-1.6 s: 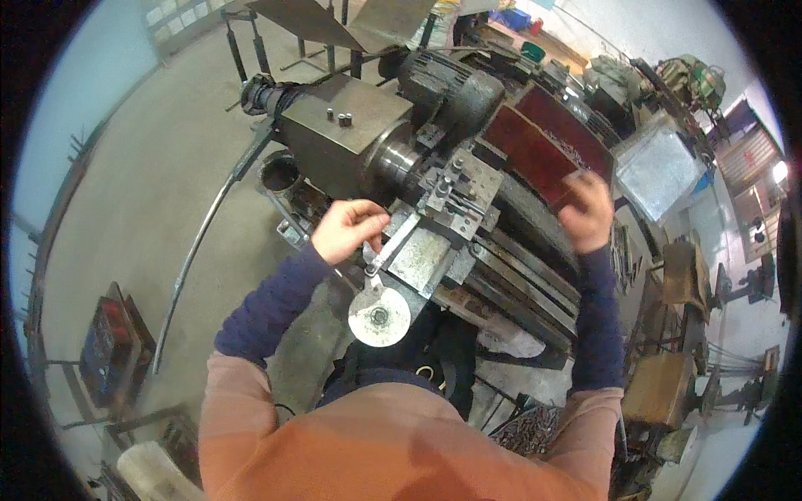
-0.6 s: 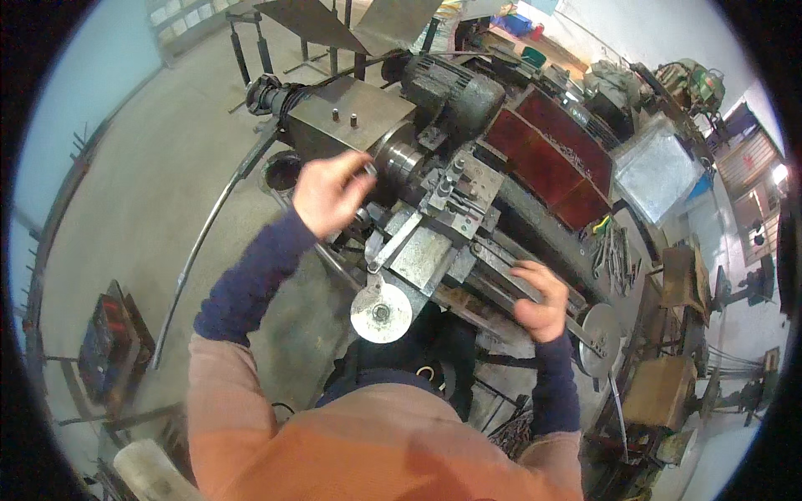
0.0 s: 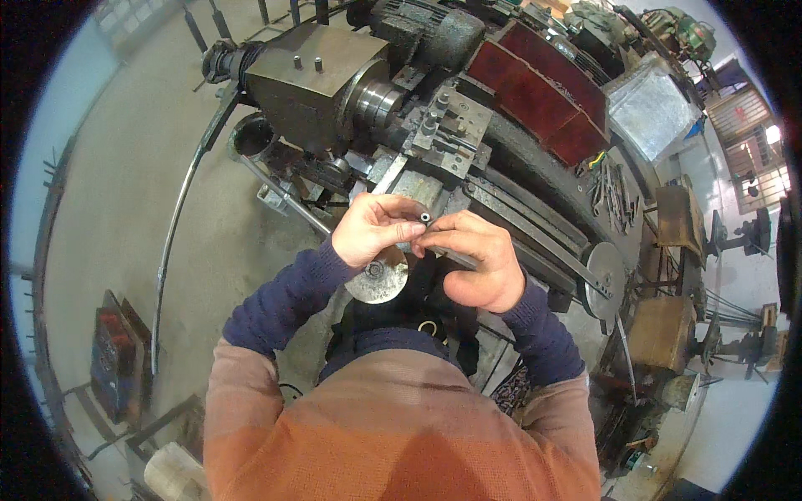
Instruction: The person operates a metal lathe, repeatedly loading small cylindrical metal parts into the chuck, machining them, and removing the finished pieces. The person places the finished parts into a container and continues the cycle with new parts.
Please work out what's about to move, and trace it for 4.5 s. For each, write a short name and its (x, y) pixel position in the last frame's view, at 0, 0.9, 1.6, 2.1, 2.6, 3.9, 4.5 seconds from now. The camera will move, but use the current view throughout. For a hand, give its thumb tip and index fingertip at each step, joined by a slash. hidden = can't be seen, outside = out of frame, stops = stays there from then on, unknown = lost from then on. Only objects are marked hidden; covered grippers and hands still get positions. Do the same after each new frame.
small cylindrical metal part: (425, 219) (432, 244) (447, 257) (447, 257) (443, 238) (443, 251) (450, 260)
left hand: (421, 229)/(428, 222) (426, 256)/(437, 241) (441, 270)/(446, 257) (442, 270)/(448, 258) (438, 247)/(447, 241) (440, 264)/(444, 252) (442, 274)/(448, 258)
right hand: (453, 278)/(430, 245) (468, 277)/(441, 262) (479, 301)/(444, 272) (475, 301)/(444, 276) (487, 294)/(458, 262) (492, 282)/(450, 266) (496, 285)/(451, 272)

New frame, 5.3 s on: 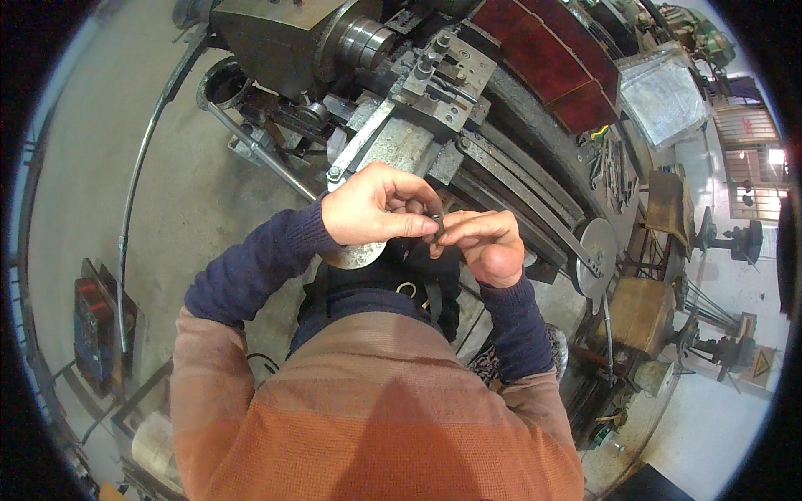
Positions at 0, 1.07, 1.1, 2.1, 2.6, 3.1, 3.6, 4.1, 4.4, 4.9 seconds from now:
small cylindrical metal part: (437, 220) (437, 222) (437, 220) (415, 183) (412, 177) (413, 177) (412, 200) (425, 210) (423, 203) hidden
left hand: (430, 230)/(436, 213) (431, 231)/(437, 212) (431, 228)/(437, 210) (398, 181)/(411, 207) (397, 175)/(402, 200) (398, 181)/(408, 179) (396, 209)/(402, 192) (412, 221)/(423, 201) (411, 215)/(420, 197) (189, 143)/(192, 128)
right hand: (495, 260)/(445, 236) (473, 257)/(446, 237) (471, 256)/(445, 234) (463, 263)/(426, 216) (473, 261)/(434, 214) (473, 266)/(433, 214) (444, 253)/(420, 216) (447, 254)/(424, 222) (452, 250)/(421, 219) (446, 123)/(424, 91)

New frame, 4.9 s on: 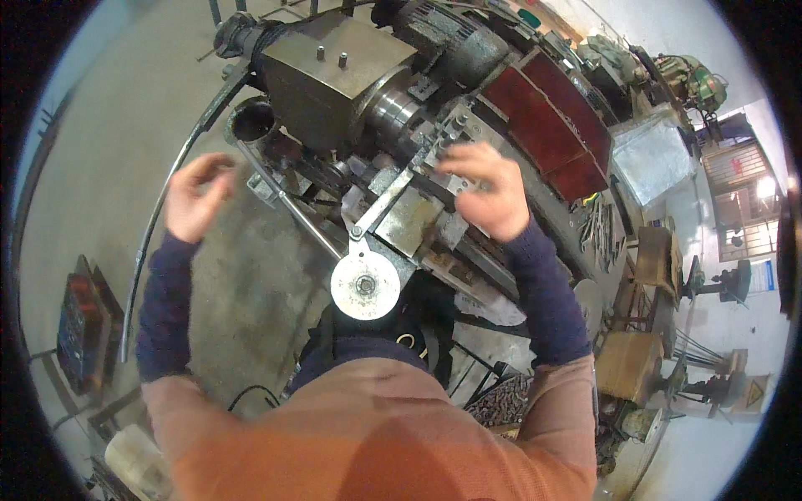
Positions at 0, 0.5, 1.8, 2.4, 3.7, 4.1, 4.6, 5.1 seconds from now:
long bent collet lever: (179, 159) (180, 156) (164, 136) (164, 136) (164, 136) (164, 136) (164, 136) (148, 139)
lathe carriage with tool block: (461, 135) (461, 135) (461, 135) (463, 152) (481, 157) (479, 146) stops
left hand: (227, 180)/(229, 166) (164, 224)/(152, 202) (250, 189)/(245, 176) (238, 165)/(239, 172) (258, 152)/(255, 154) (250, 173)/(237, 167) (267, 182)/(259, 178) (181, 144)/(177, 137)
right hand: (459, 199)/(444, 169) (422, 143)/(419, 133) (545, 267)/(551, 243) (578, 387)/(585, 385) (592, 377)/(596, 380) (549, 382)/(565, 377) (571, 330)/(580, 311) (426, 152)/(422, 132)

